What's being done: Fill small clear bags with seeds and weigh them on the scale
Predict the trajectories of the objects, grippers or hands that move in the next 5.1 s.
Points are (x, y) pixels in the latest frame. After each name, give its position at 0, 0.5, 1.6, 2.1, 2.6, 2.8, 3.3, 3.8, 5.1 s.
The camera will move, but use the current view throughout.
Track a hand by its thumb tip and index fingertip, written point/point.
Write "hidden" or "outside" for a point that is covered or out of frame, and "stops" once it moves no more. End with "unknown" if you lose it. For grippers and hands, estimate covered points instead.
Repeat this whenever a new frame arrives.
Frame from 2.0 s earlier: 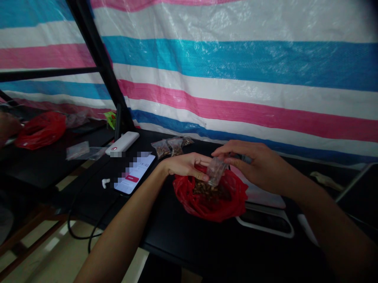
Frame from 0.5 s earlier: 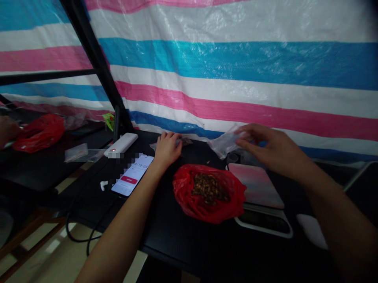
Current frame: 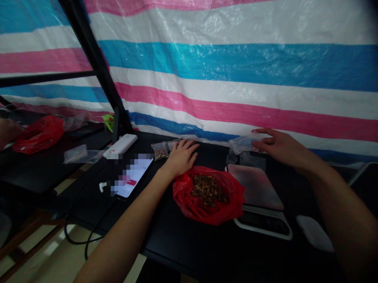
small clear zip bag: (237, 149) (247, 153) (246, 151) hidden hidden hidden hidden hidden hidden
small clear zip bag: (173, 147) (173, 147) (184, 146) (208, 153) (211, 158) (220, 158) (212, 155) (211, 158) (217, 168)
left hand: (195, 154)/(198, 145) (196, 160)/(201, 163) (184, 150)/(189, 140) (206, 156)/(220, 148) (203, 146)/(205, 148) (211, 150)/(212, 150) (213, 155)/(210, 140) (214, 161)/(210, 147) (214, 188)/(220, 166)

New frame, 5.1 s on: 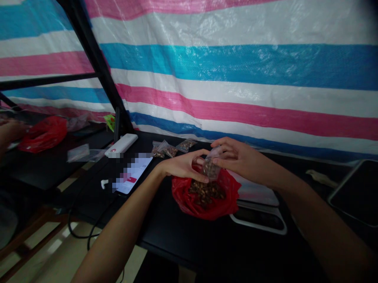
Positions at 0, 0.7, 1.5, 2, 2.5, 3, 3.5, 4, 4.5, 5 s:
red plastic bag of seeds: (206, 195) (206, 195) (200, 183) (198, 184) (202, 187) stops
small clear zip bag: (213, 165) (217, 148) (211, 143) stops
small clear zip bag: (185, 145) (185, 145) (185, 145) (185, 145) (185, 145) (183, 146) (203, 150) (201, 153) (206, 154) (207, 151)
left hand: (210, 184)/(217, 164) (207, 159)/(209, 154) (194, 161)/(198, 161) (193, 151)/(194, 152) (183, 152)/(184, 150) (188, 153)/(189, 156) (205, 148)/(205, 150) (209, 151)/(205, 156) (207, 157)/(203, 160) (200, 165)/(196, 162)
right hand: (213, 162)/(210, 149) (223, 142)/(225, 143) (227, 195)/(220, 201) (213, 203)/(209, 203) (218, 176)/(212, 181) (216, 179)/(208, 181) (207, 149)/(205, 152) (208, 154)/(207, 161) (215, 156)/(220, 159) (212, 146)/(211, 142)

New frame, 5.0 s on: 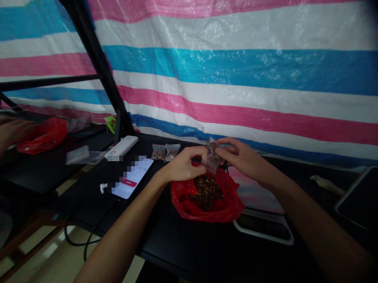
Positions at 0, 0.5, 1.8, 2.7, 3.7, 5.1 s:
small clear zip bag: (213, 156) (207, 175) (222, 147) hidden hidden hidden
small clear zip bag: (172, 152) (172, 152) (172, 152) (202, 155) (206, 155) (213, 161)
left hand: (203, 169)/(199, 166) (214, 185)/(208, 167) unknown
right hand: (215, 149)/(214, 146) (216, 168)/(213, 167) (237, 139)/(236, 139) (215, 154)/(214, 158) (216, 167)/(212, 166) (217, 161)/(219, 149)

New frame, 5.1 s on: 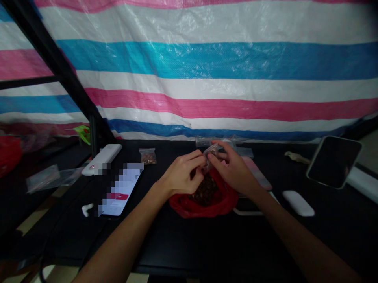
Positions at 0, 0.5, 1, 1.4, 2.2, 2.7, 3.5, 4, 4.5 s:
red plastic bag of seeds: (203, 195) (202, 182) (204, 179) stops
small clear zip bag: (211, 155) (206, 163) (207, 158) (206, 160) (206, 159) (213, 153) hidden hidden hidden
small clear zip bag: (148, 156) (148, 156) (148, 156) (148, 156) (148, 156) (148, 156) (174, 151) (198, 147) (204, 154)
left hand: (199, 169)/(200, 172) (185, 156)/(190, 154) (204, 170)/(207, 155) (206, 176)/(208, 162) (205, 171)/(207, 161) (196, 156)/(198, 150) (160, 155)/(161, 149) (187, 152)/(195, 153) (200, 162)/(202, 161)
right hand: (209, 155)/(209, 143) (211, 165)/(202, 156) (206, 164)/(208, 152) (207, 161)/(207, 149) (211, 159)/(209, 151) (222, 149)/(221, 145) (249, 137)/(253, 130) (214, 152)/(211, 151) (203, 160)/(203, 162)

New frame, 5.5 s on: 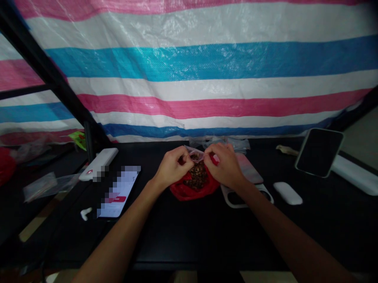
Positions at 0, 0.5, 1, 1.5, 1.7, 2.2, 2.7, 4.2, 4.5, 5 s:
small clear zip bag: (196, 156) (197, 159) (198, 156) (196, 158) (199, 162) (198, 155) (191, 145) (179, 149) stops
left hand: (189, 160)/(186, 164) (192, 167)/(189, 168) (203, 174)/(200, 151) (201, 168)/(201, 158) (210, 178)/(205, 156) (206, 171)/(201, 156) (191, 151)/(188, 147) (179, 166)/(189, 162) (181, 162)/(187, 159) (180, 156)/(184, 159)
right hand: (206, 156)/(205, 158) (200, 158)/(201, 139) (201, 157)/(200, 141) (196, 164)/(194, 149) (204, 155)/(201, 151) (206, 153)/(202, 144) (217, 143)/(213, 139) (219, 163)/(203, 158) (216, 160)/(206, 155) (220, 156)/(210, 152)

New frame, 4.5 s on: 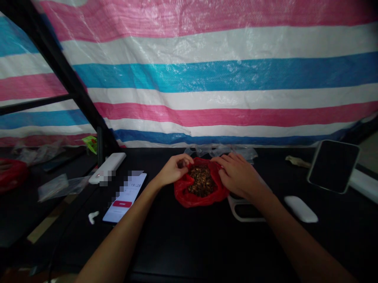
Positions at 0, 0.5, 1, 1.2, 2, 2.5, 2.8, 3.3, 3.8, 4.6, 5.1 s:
red plastic bag of seeds: (201, 183) (201, 181) (201, 181) (200, 181) (199, 182) (200, 184) (198, 191) (198, 188) (195, 188) (198, 190) (195, 187)
left hand: (187, 170)/(193, 166) (186, 163)/(190, 166) (186, 162)/(189, 166) (185, 162)/(188, 165) (179, 163)/(181, 170) (188, 177)/(191, 174) (175, 189)/(185, 182) (170, 190)/(181, 178) (177, 188)/(183, 177) (181, 194)/(187, 182) (173, 157)/(181, 153)
right hand: (222, 168)/(212, 163) (226, 165)/(216, 160) (225, 165)/(215, 162) (224, 164)/(215, 162) (218, 159)/(215, 157) (216, 161)/(207, 158) (212, 168)/(204, 158) (221, 162)/(209, 156) (217, 181)/(200, 175) (215, 168)/(208, 170) (249, 156)/(237, 146)

